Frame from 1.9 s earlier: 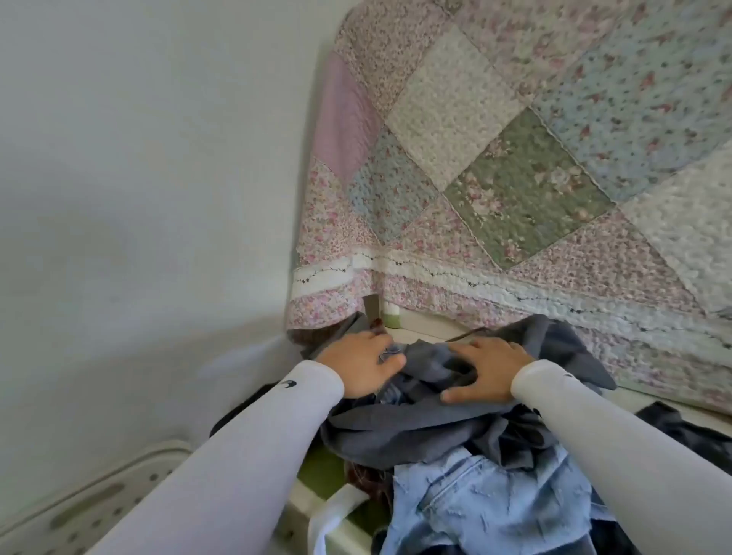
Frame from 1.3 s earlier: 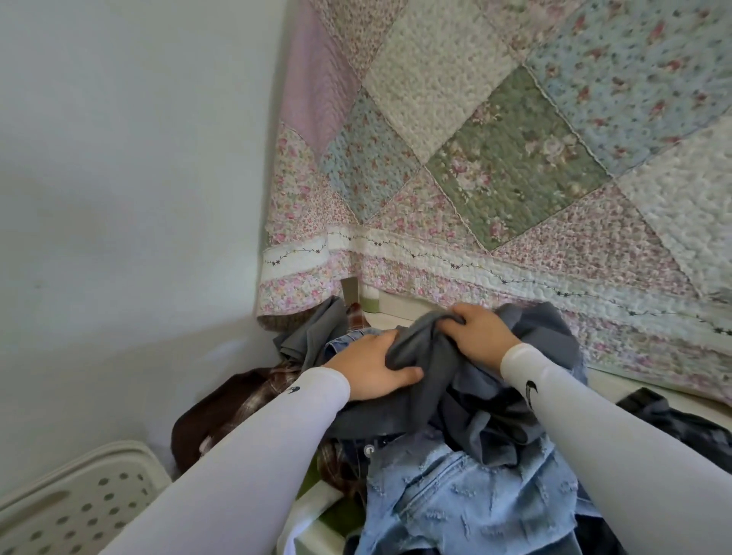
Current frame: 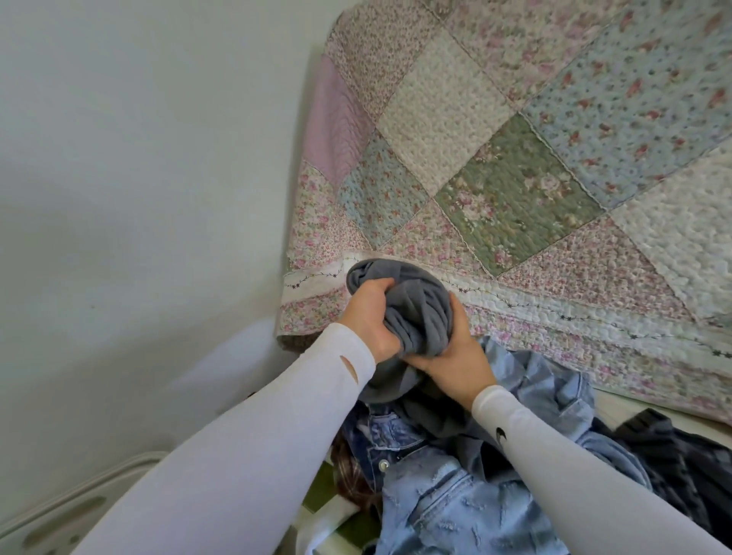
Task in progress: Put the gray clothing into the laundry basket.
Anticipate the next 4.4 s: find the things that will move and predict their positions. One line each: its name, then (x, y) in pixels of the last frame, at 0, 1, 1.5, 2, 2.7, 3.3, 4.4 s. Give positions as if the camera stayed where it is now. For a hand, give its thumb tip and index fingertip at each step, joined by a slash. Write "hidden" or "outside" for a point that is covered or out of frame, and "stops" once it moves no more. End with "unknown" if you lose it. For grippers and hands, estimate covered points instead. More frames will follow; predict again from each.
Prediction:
gray garment: (412, 326) (226, 323) (84, 341) outside outside outside outside
left hand: (395, 282)/(421, 294) (223, 314)/(217, 285) (79, 302)/(82, 294) outside outside (214, 521)/(201, 515) (64, 504)/(114, 463)
right hand: (394, 350)/(436, 287) (220, 280)/(210, 287) (124, 436)/(162, 370) (57, 497)/(54, 483) outside (221, 460)/(227, 459) (235, 474)/(247, 469)

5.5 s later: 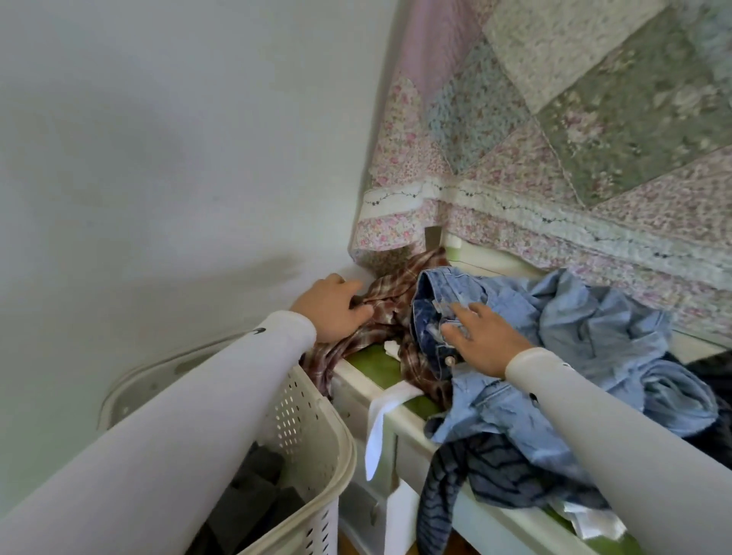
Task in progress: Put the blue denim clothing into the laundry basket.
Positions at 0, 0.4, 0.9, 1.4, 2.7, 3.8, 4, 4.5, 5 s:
blue denim jeans: (549, 349) (549, 349) (554, 356) (547, 345) (493, 281) (262, 275) (215, 284) (181, 348) (238, 421)
left hand: (372, 305)/(364, 285) (493, 351)/(471, 312) (521, 418)/(493, 356) (492, 343)/(487, 332) (496, 208)/(504, 201) (186, 235)/(156, 220) (146, 237)/(118, 215) (136, 270)/(131, 243) (190, 362)/(188, 360)
right hand: (443, 325)/(451, 303) (504, 351)/(515, 319) (533, 382)/(539, 338) (536, 370)/(549, 328) (494, 323)/(565, 242) (293, 239)/(303, 233) (251, 244)/(256, 239) (207, 311)/(201, 303) (237, 396)/(254, 379)

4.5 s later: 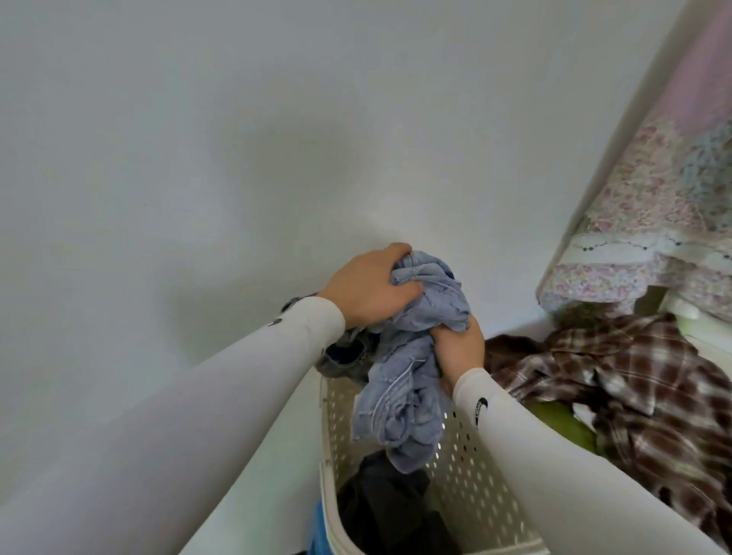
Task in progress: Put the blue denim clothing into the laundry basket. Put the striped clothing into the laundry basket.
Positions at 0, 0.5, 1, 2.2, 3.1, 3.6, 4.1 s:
blue denim jeans: (406, 349) (420, 430) (409, 483) stops
left hand: (419, 280)/(411, 257) (410, 363)/(403, 360) (394, 420)/(388, 420) (686, 401)/(651, 373) outside outside outside
right hand: (434, 323)/(430, 315) (436, 406)/(450, 396) (445, 493)/(441, 481) outside outside outside outside

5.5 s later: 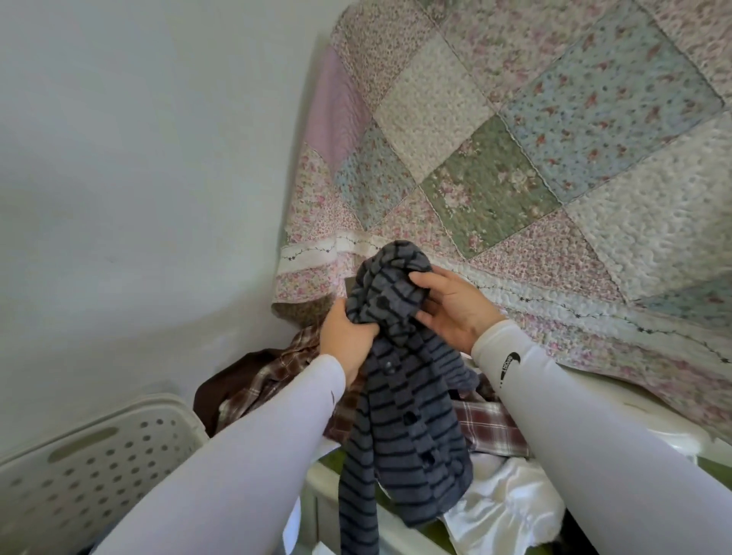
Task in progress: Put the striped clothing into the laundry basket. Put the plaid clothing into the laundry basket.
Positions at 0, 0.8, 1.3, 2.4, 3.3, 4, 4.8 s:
dark striped cardigan: (400, 372) (250, 294) outside outside (220, 496) stops
left hand: (381, 320)/(373, 303) (251, 253)/(247, 237) (48, 269)/(42, 246) outside (94, 394)/(91, 369) (291, 355)/(283, 328) (425, 428)/(417, 394)
right hand: (407, 277)/(404, 270) (268, 332)/(300, 301) (148, 336)/(177, 306) (106, 410)/(104, 364) (192, 403)/(199, 358) (397, 379)/(399, 332) (509, 436)/(511, 403)

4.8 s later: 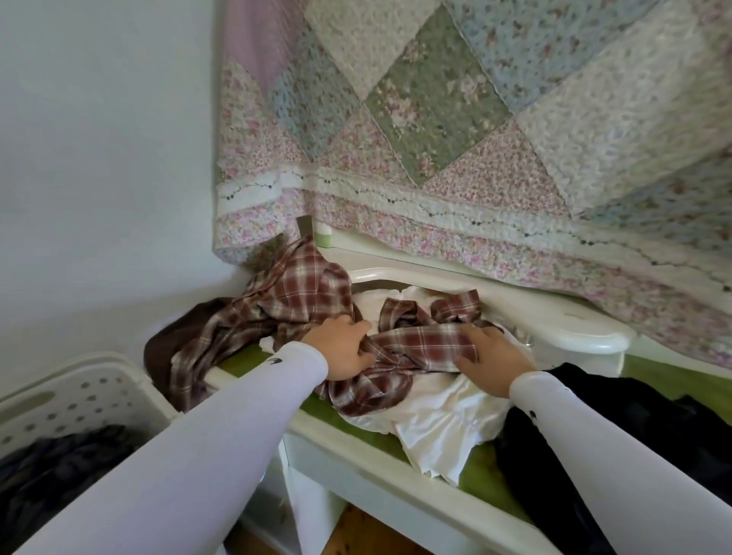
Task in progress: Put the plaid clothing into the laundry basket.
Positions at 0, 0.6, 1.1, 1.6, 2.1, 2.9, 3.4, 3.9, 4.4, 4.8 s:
brown plaid shirt: (349, 332) (340, 336) (362, 291) (377, 277) (361, 272) (376, 276) (344, 255) (214, 237) outside outside
left hand: (376, 354)/(369, 324) (323, 369)/(333, 359) (364, 249)/(360, 247) (408, 202)/(408, 193) (294, 274)/(288, 258) (292, 297)/(289, 300) (301, 199)/(305, 191) (144, 122)/(147, 113) outside outside
right hand: (457, 353)/(461, 323) (420, 355)/(424, 327) (380, 329)/(407, 276) (365, 274)/(396, 235) (393, 220)/(412, 215) (417, 228)/(430, 237) (376, 185)/(380, 200) (243, 122)/(236, 139) outside outside/(7, 304)

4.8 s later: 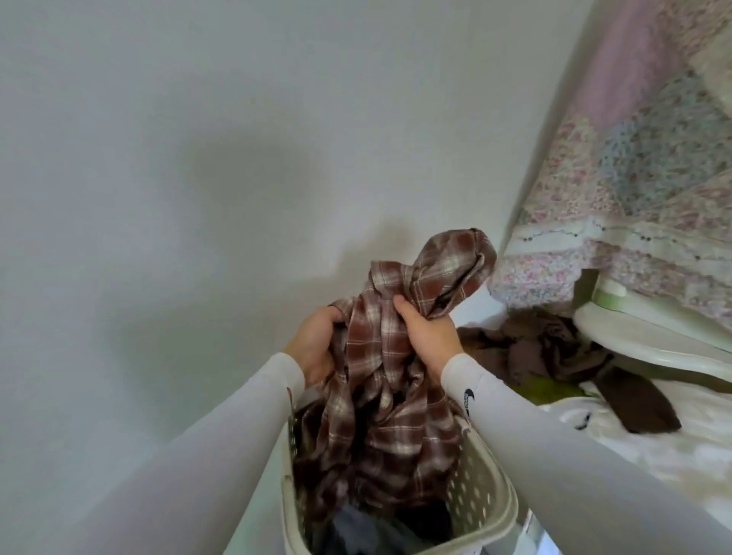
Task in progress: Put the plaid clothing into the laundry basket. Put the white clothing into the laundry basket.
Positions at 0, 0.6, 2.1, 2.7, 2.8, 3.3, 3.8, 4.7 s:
brown plaid shirt: (383, 389) (367, 454) (380, 502) (374, 490) stops
white blouse: (663, 452) (663, 452) (663, 452) (663, 452) (663, 452) (663, 452) (663, 452) outside
left hand: (343, 323)/(366, 315) (350, 361)/(345, 349) (381, 449)/(380, 432) (344, 408)/(344, 403) (352, 389)/(348, 380) (453, 354)/(445, 338) (613, 429)/(591, 411) outside/(722, 429)
right hand: (395, 295)/(406, 299) (363, 424)/(371, 407) (413, 377)/(413, 375) (377, 414)/(375, 419) (399, 398)/(398, 405) (565, 384)/(560, 388) (705, 486)/(718, 462) outside

